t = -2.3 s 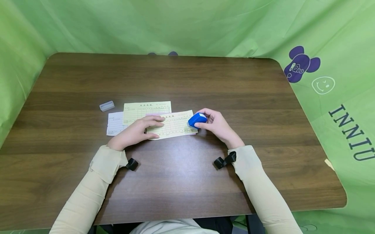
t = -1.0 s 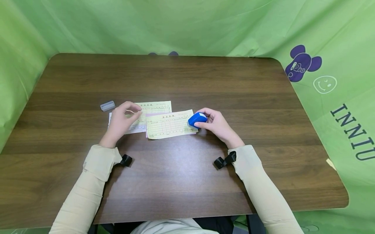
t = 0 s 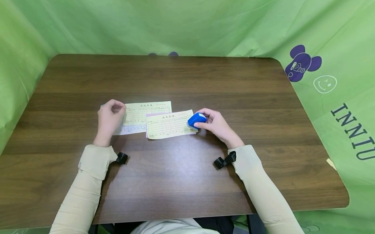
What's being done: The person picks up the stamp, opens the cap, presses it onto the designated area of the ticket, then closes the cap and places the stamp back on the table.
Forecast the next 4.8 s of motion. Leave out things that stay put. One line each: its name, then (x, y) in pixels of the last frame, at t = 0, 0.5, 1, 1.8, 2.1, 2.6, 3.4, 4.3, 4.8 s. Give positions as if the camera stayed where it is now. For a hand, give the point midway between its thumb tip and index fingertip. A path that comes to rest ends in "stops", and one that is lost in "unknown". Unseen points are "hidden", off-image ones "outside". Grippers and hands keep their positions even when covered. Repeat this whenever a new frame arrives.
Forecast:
left hand: (134, 107) (132, 108) (132, 110) (135, 112) (135, 113) (135, 113) (136, 113) (138, 114) (137, 109)

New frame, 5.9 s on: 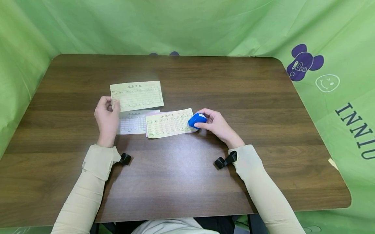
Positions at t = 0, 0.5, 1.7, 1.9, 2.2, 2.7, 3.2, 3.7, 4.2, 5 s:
yellow paper ticket: (137, 96) (158, 106) (172, 125) (172, 125) (172, 126) (171, 126) (172, 129) stops
left hand: (127, 101) (147, 109) (159, 123) (159, 122) (165, 122) (169, 123) (169, 128) (170, 130) stops

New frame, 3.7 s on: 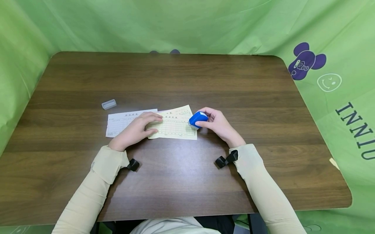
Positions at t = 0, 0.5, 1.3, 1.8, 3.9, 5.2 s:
blue stamp: (198, 119) (198, 119) (197, 118) (196, 118) (191, 125) (191, 126)
right hand: (206, 118) (205, 118) (204, 118) (203, 118) (196, 126) (196, 127)

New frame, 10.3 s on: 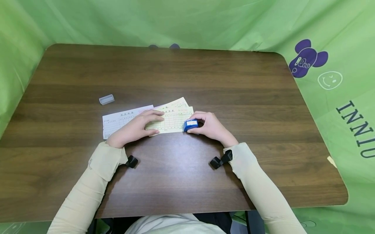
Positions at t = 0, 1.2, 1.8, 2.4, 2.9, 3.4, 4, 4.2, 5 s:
blue stamp: (191, 125) (192, 124) (194, 120) (195, 117) (195, 118) (197, 121) stops
right hand: (197, 127) (196, 127) (200, 121) (202, 118) (202, 118) (204, 121) stops

